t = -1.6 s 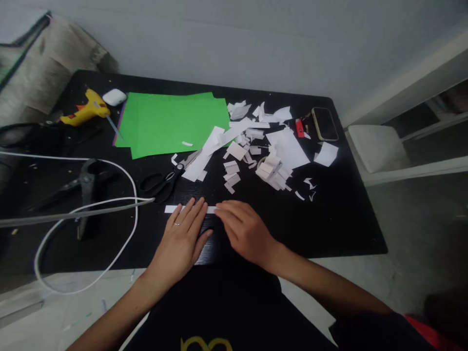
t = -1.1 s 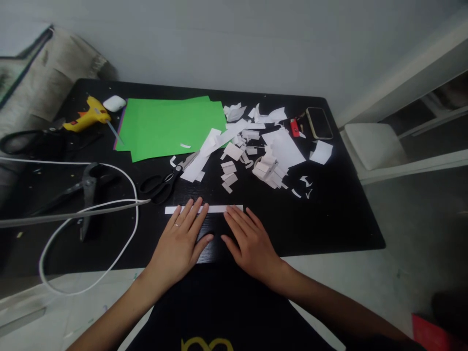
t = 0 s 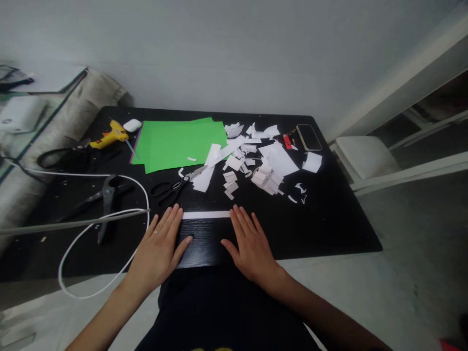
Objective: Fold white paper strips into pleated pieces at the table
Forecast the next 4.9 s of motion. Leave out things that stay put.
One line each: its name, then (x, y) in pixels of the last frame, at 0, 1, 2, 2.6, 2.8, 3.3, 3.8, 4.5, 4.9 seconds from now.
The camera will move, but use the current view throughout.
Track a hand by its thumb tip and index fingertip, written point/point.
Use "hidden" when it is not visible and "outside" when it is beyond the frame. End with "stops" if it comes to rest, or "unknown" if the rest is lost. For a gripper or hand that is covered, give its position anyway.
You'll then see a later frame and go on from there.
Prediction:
folded white paper strip: (206, 214) (206, 213) (207, 213) (217, 218) (217, 219) (228, 183) (227, 195) (222, 203) (224, 215)
left hand: (191, 238)/(185, 209) (190, 237)/(185, 209) (174, 219)/(172, 213) (204, 190)/(202, 186) (200, 174)/(197, 171) (203, 166)/(213, 170) (226, 190)/(226, 186) (227, 191)/(221, 193) (226, 189)/(220, 192)
right hand: (223, 239)/(229, 210) (223, 236)/(227, 209) (219, 218)/(212, 212) (232, 223)/(223, 215) (231, 223)/(223, 221) (228, 191)/(229, 190) (224, 193)/(222, 192) (219, 202)/(219, 200) (218, 211)/(216, 214)

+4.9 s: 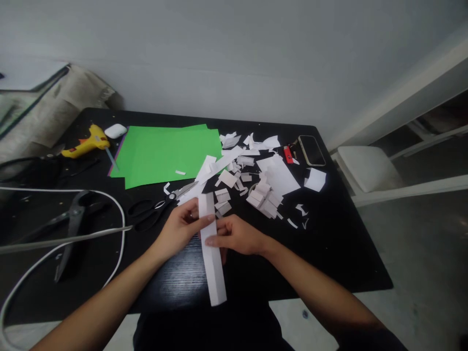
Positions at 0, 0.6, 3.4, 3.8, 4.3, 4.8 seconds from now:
folded white paper strip: (212, 249) (215, 262) (199, 273) (200, 274) (200, 270) (199, 268)
left hand: (216, 216)/(209, 217) (216, 219)/(203, 224) (200, 242)/(195, 244) (198, 243)/(194, 244) (199, 243)/(197, 239) (197, 241)/(194, 248)
right hand: (204, 246)/(203, 243) (200, 232)/(194, 243) (306, 161)/(316, 154) (306, 161)/(323, 151) stops

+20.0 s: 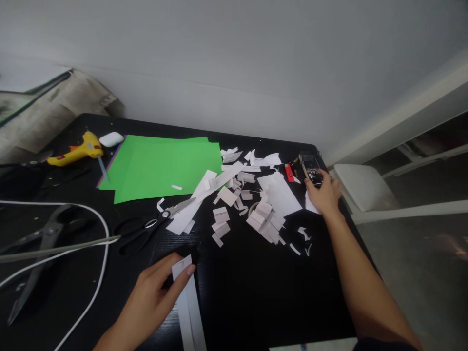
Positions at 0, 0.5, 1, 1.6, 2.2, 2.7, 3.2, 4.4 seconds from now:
folded white paper strip: (189, 309) (189, 310) (190, 310) (190, 310) (189, 311) (189, 311) (189, 312) (195, 291)
left hand: (190, 268)/(183, 280) (190, 268)/(183, 282) (190, 268)/(182, 282) (190, 269)/(182, 282) (189, 268)/(182, 281) (189, 269)/(182, 281) (190, 269)/(182, 282) (163, 272)/(145, 290)
right hand: (306, 180)/(318, 171) (306, 180)/(318, 171) (306, 180)/(318, 171) (306, 180)/(319, 171) (306, 180)/(319, 170) (307, 180)/(320, 171) (341, 173)/(341, 171) (200, 301)/(212, 302)

